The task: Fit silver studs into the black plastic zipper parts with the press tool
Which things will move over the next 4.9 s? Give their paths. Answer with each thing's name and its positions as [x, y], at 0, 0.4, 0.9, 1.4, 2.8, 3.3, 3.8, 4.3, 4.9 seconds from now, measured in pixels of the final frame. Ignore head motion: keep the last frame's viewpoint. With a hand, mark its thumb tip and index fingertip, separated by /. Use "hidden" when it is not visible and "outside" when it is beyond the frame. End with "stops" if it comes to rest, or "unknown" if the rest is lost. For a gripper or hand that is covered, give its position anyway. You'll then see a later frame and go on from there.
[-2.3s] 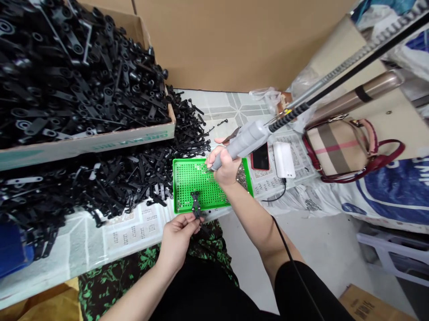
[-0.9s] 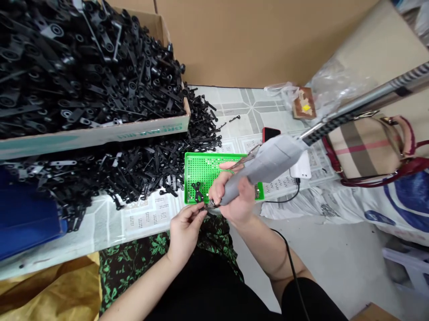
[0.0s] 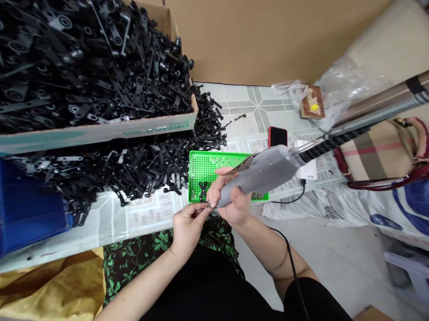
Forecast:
grey electric screwdriver: [260, 172] [278, 185] [264, 187] [252, 191] [248, 236] [260, 208] [267, 193] stops
black plastic linkage assembly: [204, 196] [202, 201] [202, 198] [201, 198] [186, 215] hidden hidden hidden hidden
black plastic linkage assembly: hidden hidden hidden hidden hidden hidden hidden [85, 249] [98, 238]
left hand: [211, 207]/[209, 205] [211, 208]/[199, 210] [209, 204]/[206, 208] [208, 204]/[206, 208] [183, 230]/[182, 239] outside outside [78, 259]/[89, 245] [97, 244]/[102, 237]
right hand: [234, 187]/[220, 171] [258, 193]/[237, 173] [243, 196]/[227, 175] [236, 201]/[223, 179] [250, 231]/[236, 195] unknown

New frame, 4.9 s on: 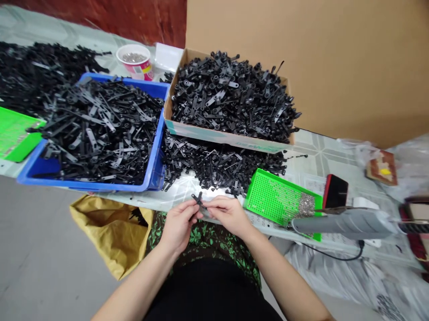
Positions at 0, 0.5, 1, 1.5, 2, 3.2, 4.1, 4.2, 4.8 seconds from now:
black plastic linkage assembly: [198, 201] [215, 208] [219, 211] [219, 204] [232, 203] [240, 204] [246, 210] [245, 213] [262, 221]
left hand: [202, 204]/[199, 201] [218, 207]/[214, 210] [222, 206]/[221, 209] [226, 207]/[224, 206] [240, 209]/[234, 206] [247, 212]/[241, 204] [252, 226]/[247, 214] [253, 229]/[247, 216] [269, 224]/[264, 227]
right hand: [206, 207]/[200, 205] [230, 193]/[227, 194] [222, 187]/[222, 182] [222, 195]/[222, 192] [254, 122]/[254, 123] [242, 205]/[239, 193] [245, 214]/[242, 199] [245, 215]/[241, 201] [349, 242]/[357, 225]

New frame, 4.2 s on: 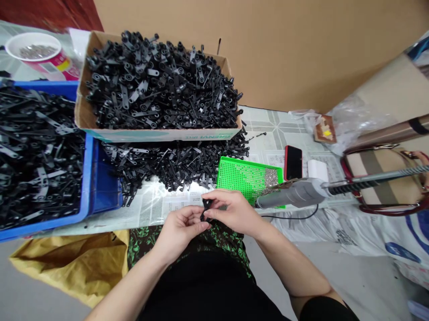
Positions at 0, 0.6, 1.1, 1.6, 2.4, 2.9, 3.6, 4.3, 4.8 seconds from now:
grey electric screwdriver: [294, 193] [294, 193] [302, 162] [298, 164] [322, 174] [307, 187] [306, 191] [302, 186] [301, 161]
black plastic linkage assembly: [205, 210] [228, 211] [239, 204] [240, 203] [239, 202] [238, 203] [238, 204] [237, 203] [239, 197]
left hand: [213, 225]/[209, 212] [233, 211]/[231, 215] [246, 202]/[241, 205] [246, 202]/[241, 205] [246, 201]/[243, 208] [242, 202]/[242, 210] [242, 201]/[241, 211] [243, 200]/[239, 209] [246, 196]/[242, 204]
right hand: [205, 213]/[199, 199] [293, 211]/[299, 193] [287, 164]/[281, 157] [281, 164]/[279, 158] [295, 173]/[289, 164] [280, 191]/[270, 176] [275, 195]/[269, 177] [276, 191]/[265, 171] [279, 161]/[275, 155]

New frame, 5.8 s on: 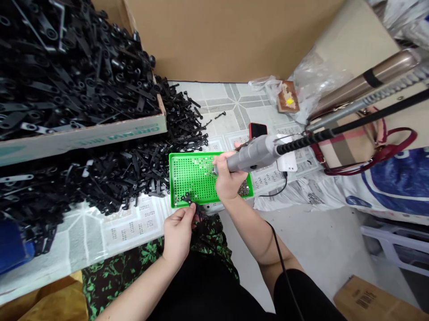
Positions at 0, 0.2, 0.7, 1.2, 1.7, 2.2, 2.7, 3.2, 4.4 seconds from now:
grey electric screwdriver: [251, 155] [255, 155] [261, 183] [256, 191] [257, 202] [256, 212] [263, 145] [244, 142] [241, 192]
left hand: [197, 202]/[197, 214] [196, 203]/[198, 215] [195, 203]/[197, 220] [196, 203]/[196, 220] [195, 204]/[195, 221] [195, 205]/[194, 222] [197, 205]/[194, 221] [197, 209]/[198, 215] [196, 208]/[196, 221]
right hand: [219, 156]/[221, 158] [230, 154]/[230, 153] [223, 195]/[220, 176] [216, 202]/[214, 180] [216, 212]/[215, 187] [204, 218]/[207, 194] [226, 156]/[227, 144] [215, 151]/[218, 144] [204, 204]/[201, 182]

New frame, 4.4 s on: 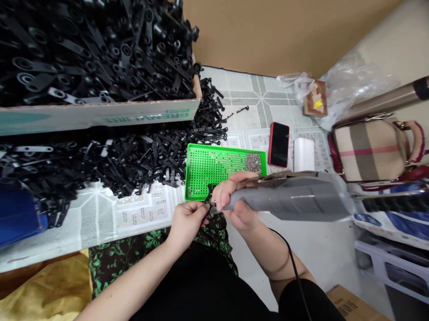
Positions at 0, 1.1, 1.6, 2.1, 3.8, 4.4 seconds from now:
grey electric screwdriver: [288, 198] [293, 204] [296, 217] [295, 217] [302, 184] [276, 131]
left hand: [211, 203]/[210, 216] [211, 203]/[207, 217] [210, 204]/[207, 218] [209, 204]/[207, 218] [210, 203]/[209, 214] [214, 208]/[210, 206]
right hand: [239, 204]/[235, 179] [241, 209]/[239, 182] [234, 215]/[234, 188] [236, 216]/[237, 188] [246, 192]/[230, 160] [238, 137]/[242, 131]

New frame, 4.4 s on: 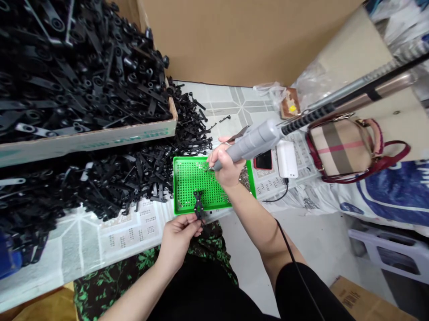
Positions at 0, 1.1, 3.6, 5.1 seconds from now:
grey electric screwdriver: [251, 143] [267, 201] [256, 215] [256, 215]
black plastic linkage assembly: hidden hidden outside [67, 278]
right hand: [219, 150]/[222, 143] [229, 212]/[225, 190] [193, 263]/[196, 247] [90, 278]/[62, 289]

